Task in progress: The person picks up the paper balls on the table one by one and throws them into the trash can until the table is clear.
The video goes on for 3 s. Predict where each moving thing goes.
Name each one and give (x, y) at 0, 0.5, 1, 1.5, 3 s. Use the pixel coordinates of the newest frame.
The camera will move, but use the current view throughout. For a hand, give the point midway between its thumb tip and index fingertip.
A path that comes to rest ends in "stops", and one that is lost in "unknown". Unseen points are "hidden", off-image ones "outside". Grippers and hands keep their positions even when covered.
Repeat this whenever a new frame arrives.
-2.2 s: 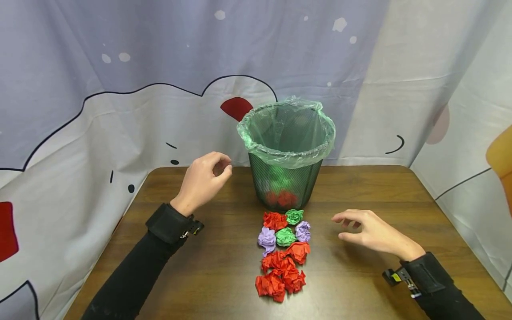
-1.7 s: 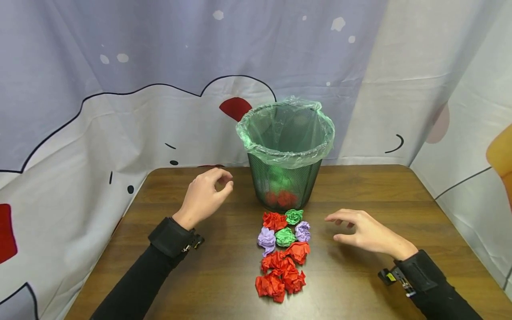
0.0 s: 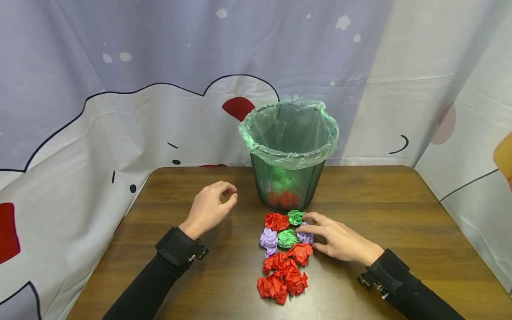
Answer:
purple crumpled paper ball: (306, 234) (311, 236) (320, 232) (328, 213) (334, 125)
left hand: (234, 194) (234, 196) (234, 198) (233, 201) (235, 208)
right hand: (301, 236) (306, 239) (314, 234) (322, 216) (329, 128)

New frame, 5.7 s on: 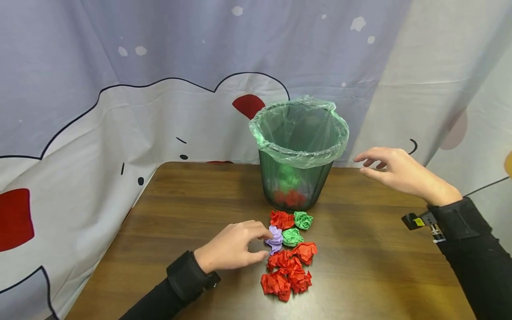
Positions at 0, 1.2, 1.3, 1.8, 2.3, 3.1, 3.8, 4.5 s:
red crumpled paper ball: (276, 285) (278, 284) (279, 284) (280, 285) (282, 280) (279, 238) (271, 180) (279, 117)
left hand: (268, 245) (282, 275) (283, 280) (281, 282) (283, 277) (279, 237) (268, 180) (277, 118)
right hand: (351, 167) (341, 201) (341, 202) (344, 207) (346, 209) (342, 208) (344, 213) (351, 219)

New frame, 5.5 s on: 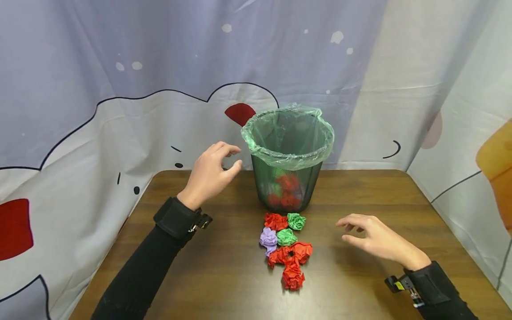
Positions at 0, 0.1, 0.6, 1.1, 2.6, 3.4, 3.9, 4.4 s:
red crumpled paper ball: (302, 252) (302, 252) (302, 252) (302, 252) (311, 254) (334, 191) (338, 146) (323, 119)
left hand: (238, 158) (235, 166) (231, 196) (233, 205) (240, 214) (242, 218) (244, 221) (245, 224)
right hand: (335, 230) (333, 231) (321, 238) (308, 245) (303, 252) (326, 193) (331, 150) (316, 120)

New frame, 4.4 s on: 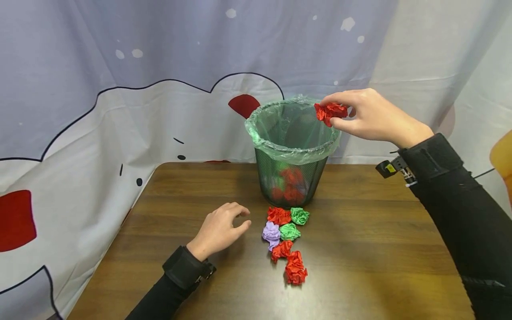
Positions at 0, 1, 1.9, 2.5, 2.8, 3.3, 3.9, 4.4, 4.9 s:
red crumpled paper ball: (296, 269) (296, 269) (296, 269) (296, 269) (297, 270) (299, 275) (299, 273) (301, 264) (298, 228)
left hand: (247, 218) (247, 221) (264, 227) (294, 254) (301, 265) (300, 272) (298, 272) (300, 263) (298, 226)
right hand: (323, 114) (331, 131) (336, 179) (334, 193) (335, 197) (335, 203) (336, 207) (335, 210) (335, 214)

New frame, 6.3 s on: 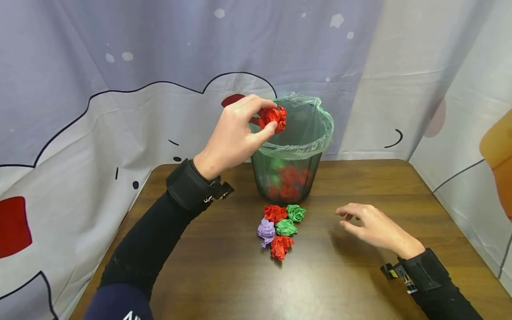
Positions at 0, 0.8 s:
red crumpled paper ball: (273, 118) (274, 96)
left hand: (271, 118) (273, 95)

